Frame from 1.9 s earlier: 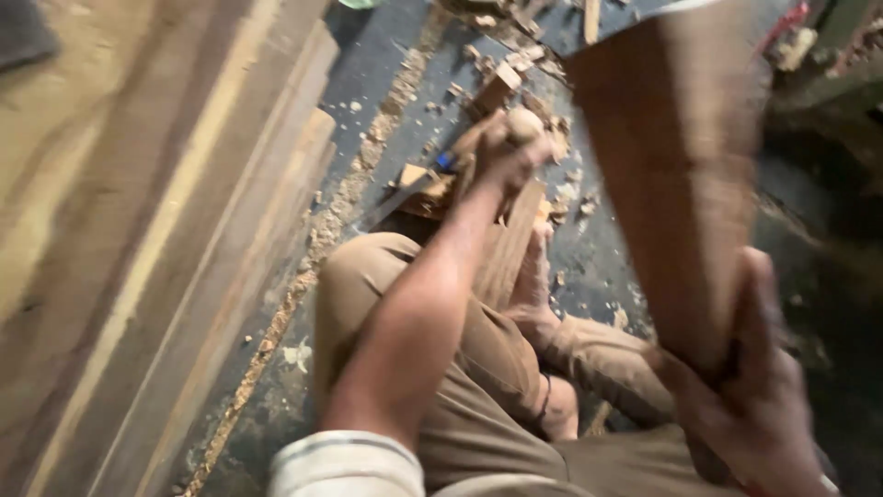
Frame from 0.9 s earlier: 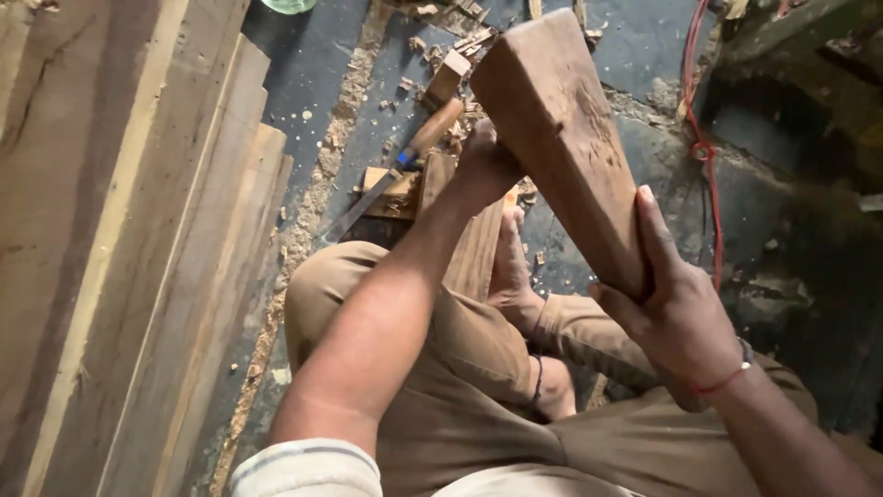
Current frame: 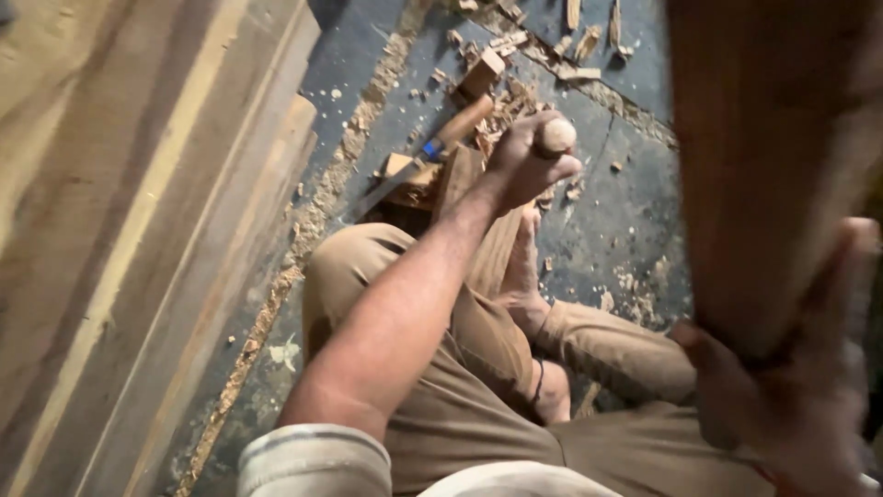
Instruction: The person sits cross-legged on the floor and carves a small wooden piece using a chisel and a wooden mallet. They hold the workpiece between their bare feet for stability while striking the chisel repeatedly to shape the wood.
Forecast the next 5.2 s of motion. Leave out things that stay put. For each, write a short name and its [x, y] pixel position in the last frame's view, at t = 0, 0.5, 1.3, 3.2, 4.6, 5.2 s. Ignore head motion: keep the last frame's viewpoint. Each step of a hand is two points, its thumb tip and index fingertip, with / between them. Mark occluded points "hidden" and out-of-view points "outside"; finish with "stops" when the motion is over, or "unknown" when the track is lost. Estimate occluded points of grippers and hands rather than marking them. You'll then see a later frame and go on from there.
wooden mallet: [766, 193] [634, 212] [597, 227] hidden [600, 334] [605, 327]
chisel with round wooden handle: [550, 139] [553, 155] hidden [460, 132] [568, 162] [569, 147]
left hand: [576, 161]/[566, 150] [554, 130]/[563, 136] [567, 169]/[561, 166] [506, 147]/[485, 133] [604, 188]/[578, 164] [608, 177]/[583, 161]
right hand: [685, 326]/[842, 233] [627, 315]/[710, 227] [610, 323]/[666, 229] unknown

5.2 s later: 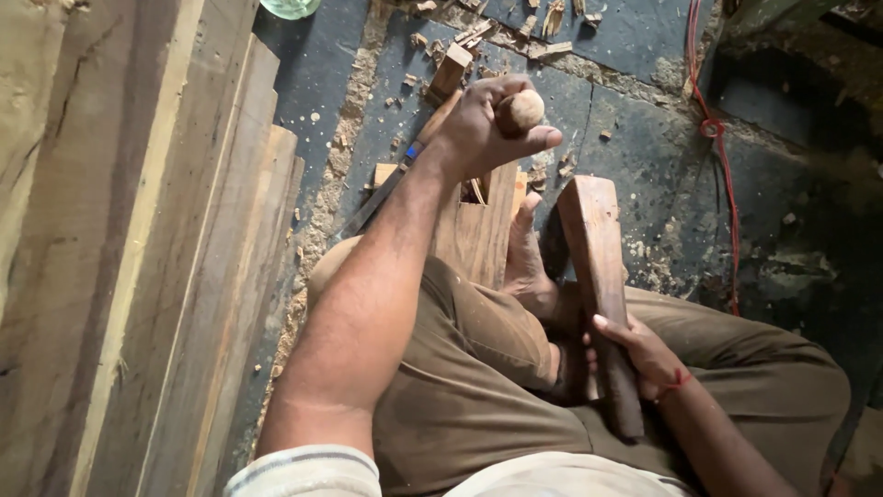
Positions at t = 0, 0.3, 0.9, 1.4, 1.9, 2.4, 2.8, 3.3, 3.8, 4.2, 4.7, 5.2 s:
wooden mallet: [603, 290] [684, 211] [621, 185] [741, 196] [781, 185] [638, 203] [779, 223] [695, 196] outside [654, 115] [645, 122] [636, 129]
chisel with round wooden handle: [517, 116] [525, 123] [506, 104] [517, 98] [509, 122] [503, 102] [515, 142] [512, 150] [494, 146] [491, 143] [499, 152] [492, 155]
left hand: [561, 138]/[534, 128] [560, 147]/[533, 132] [544, 132]/[533, 91] [550, 115]/[532, 100] [543, 139]/[528, 122] [532, 122]/[522, 119] [546, 156]/[525, 145] [537, 163]/[521, 155] [525, 166]/[510, 139] [519, 164]/[506, 139] [526, 175]/[511, 158] [520, 179]/[513, 162]
right hand: [596, 321]/[593, 318] [637, 315]/[673, 275] [614, 312]/[688, 223] [671, 353]/[777, 252] [672, 300]/[718, 271] [639, 361]/[717, 263] [698, 364]/[814, 264] [644, 330]/[693, 266] [616, 354]/[617, 238] [608, 298]/[638, 207] [585, 284]/[614, 182] [624, 295]/[680, 214]

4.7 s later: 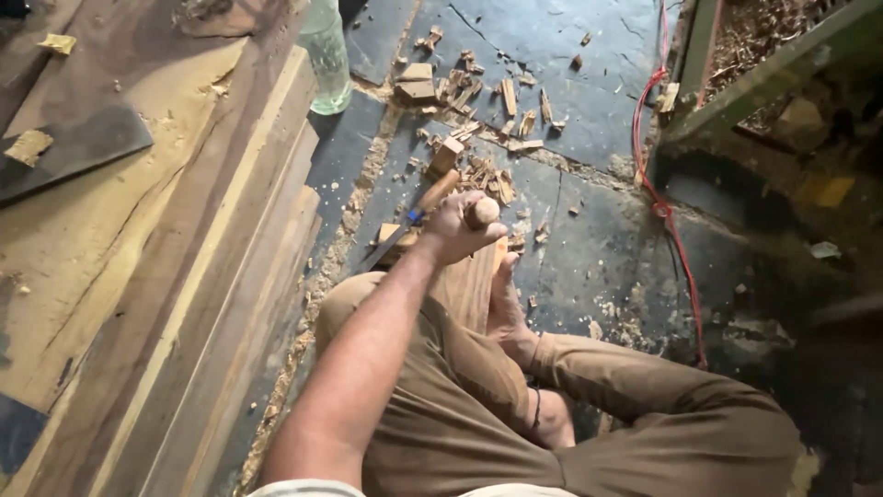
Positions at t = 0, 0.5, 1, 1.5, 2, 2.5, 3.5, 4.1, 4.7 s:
wooden mallet: [587, 188] [581, 193] [511, 236] [736, 163] [584, 330] [580, 340] [593, 307] [669, 313] [648, 286]
chisel with round wooden handle: [481, 214] [476, 217] [477, 215] [478, 214] [480, 180] [481, 198] [510, 217] [521, 212] [520, 210]
left hand: [503, 232]/[491, 219] [499, 237]/[494, 223] [485, 213]/[485, 209] [486, 234]/[484, 224] [501, 213]/[496, 192] [515, 220]/[499, 205] [533, 245]/[515, 215] [535, 234]/[518, 230] [538, 229]/[520, 224]
right hand: [552, 316]/[568, 232] [583, 323]/[622, 258] [558, 327]/[585, 253] [598, 299]/[618, 260] [577, 378]/[575, 360] [575, 371]/[571, 368] [577, 337]/[581, 327] [636, 339]/[641, 327] [612, 340]/[643, 307]

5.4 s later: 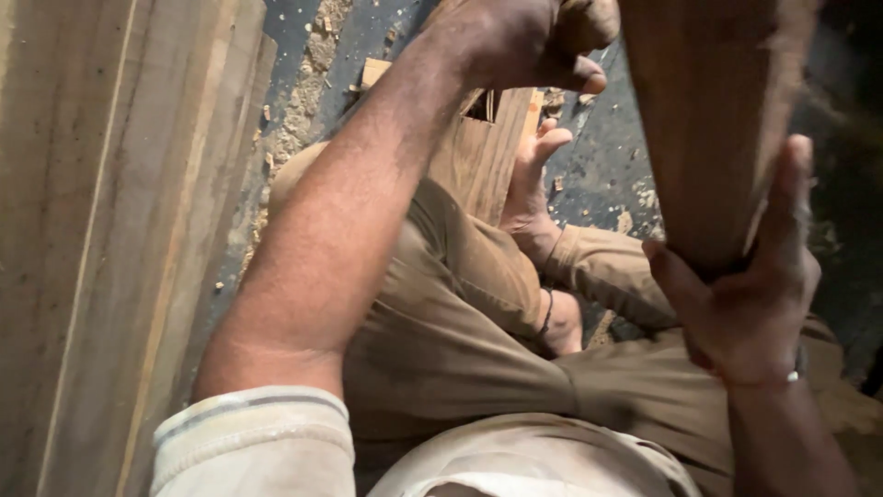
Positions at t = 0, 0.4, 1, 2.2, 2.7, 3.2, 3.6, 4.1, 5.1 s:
wooden mallet: [711, 138] [645, 85] [856, 56] [879, 8] [783, 25] [798, 36] [804, 16] [671, 12] [651, 17]
chisel with round wooden handle: [585, 25] [530, 40] [531, 50] outside [518, 52] [515, 67] [517, 62] [445, 33] hidden
left hand: [594, 82]/[572, 60] [570, 75]/[552, 51] [543, 93]/[533, 58] [523, 16]/[502, 7] [553, 81]/[550, 53] [543, 90]/[533, 62] [545, 85]/[528, 65] [496, 54]/[483, 43] [472, 96]/[472, 76]
right hand: [658, 244]/[806, 173] [637, 233]/[749, 139] [678, 238]/[806, 165] [728, 250]/outside [696, 266]/outside [666, 249]/[848, 164] [677, 240]/outside [669, 248]/[827, 128] [674, 248]/[817, 157]

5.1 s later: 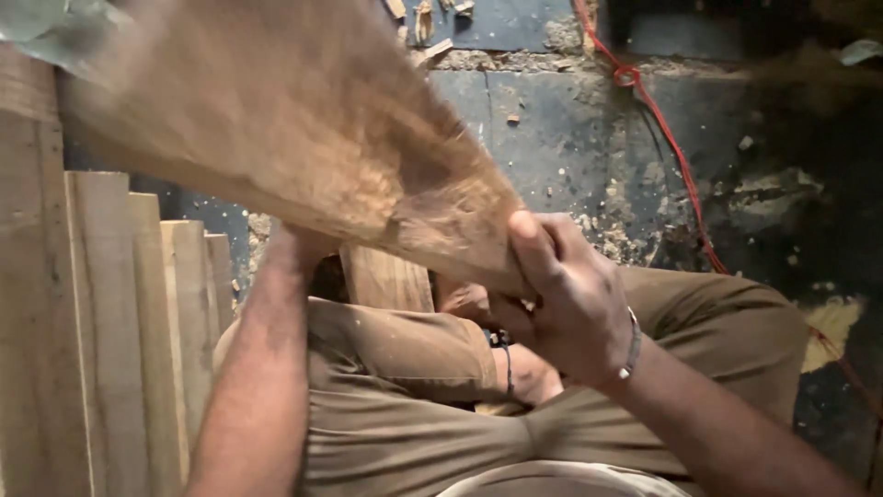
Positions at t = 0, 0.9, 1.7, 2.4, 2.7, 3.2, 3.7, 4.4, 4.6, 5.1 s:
wooden mallet: [345, 159] [404, 206] [545, 288] [553, 273] [558, 179] [455, 198] [429, 213] [356, 184] [403, 214] [560, 287]
chisel with round wooden handle: hidden hidden [278, 201] [398, 160] [412, 160] [385, 172] hidden hidden hidden [417, 221]
left hand: [367, 185]/[358, 172] [378, 200]/[372, 165] [346, 184]/[322, 186] [434, 169]/[407, 153] [434, 173]/[412, 154] [411, 175]/[399, 151] [405, 174]/[392, 162] [362, 202]/[364, 200] [378, 204]/[372, 173] [434, 221]/[419, 185]
right hand: [490, 272]/[494, 195] [495, 283]/[481, 214] [530, 313]/[543, 255] [563, 299]/[556, 301] [542, 320]/[559, 268] [509, 317]/[529, 249] [491, 309]/[503, 241] [483, 329]/[493, 249] [485, 320]/[495, 249] [554, 321]/[553, 309]

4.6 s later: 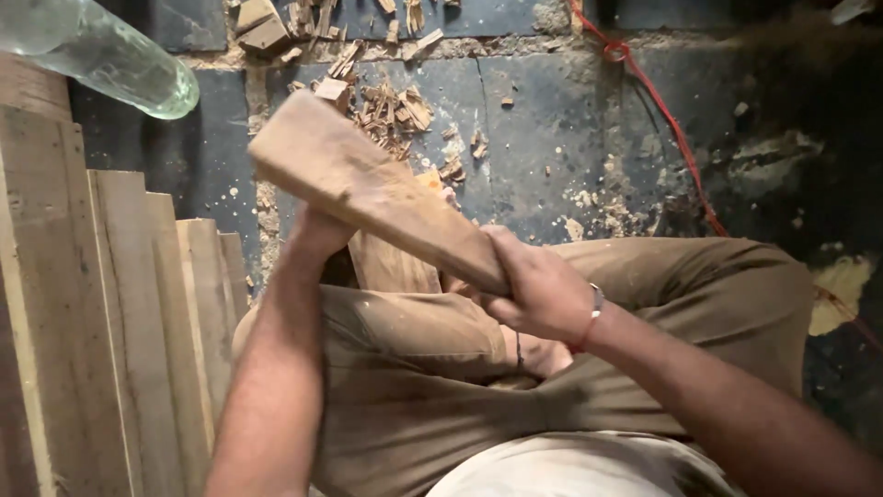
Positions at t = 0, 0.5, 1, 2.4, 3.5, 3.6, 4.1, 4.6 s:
wooden mallet: [386, 204] [555, 267] [535, 253] [493, 216] [493, 216] [493, 216] [506, 267] [374, 213]
chisel with round wooden handle: hidden [407, 213] [275, 181] hidden hidden [273, 163] [292, 200] hidden
left hand: [369, 199]/[360, 169] [424, 211]/[406, 177] [333, 172]/[311, 173] [366, 163]/[345, 161] [352, 162]/[332, 161] [340, 158]/[318, 157] [347, 189]/[328, 191] [371, 196]/[357, 195]
right hand: [478, 303]/[482, 232] [553, 301]/[553, 290] [526, 293]/[558, 278] [173, 189]/[232, 124] [194, 205]/[220, 138] [316, 180]/[319, 111] [493, 293]/[493, 267] [464, 305]/[458, 201]

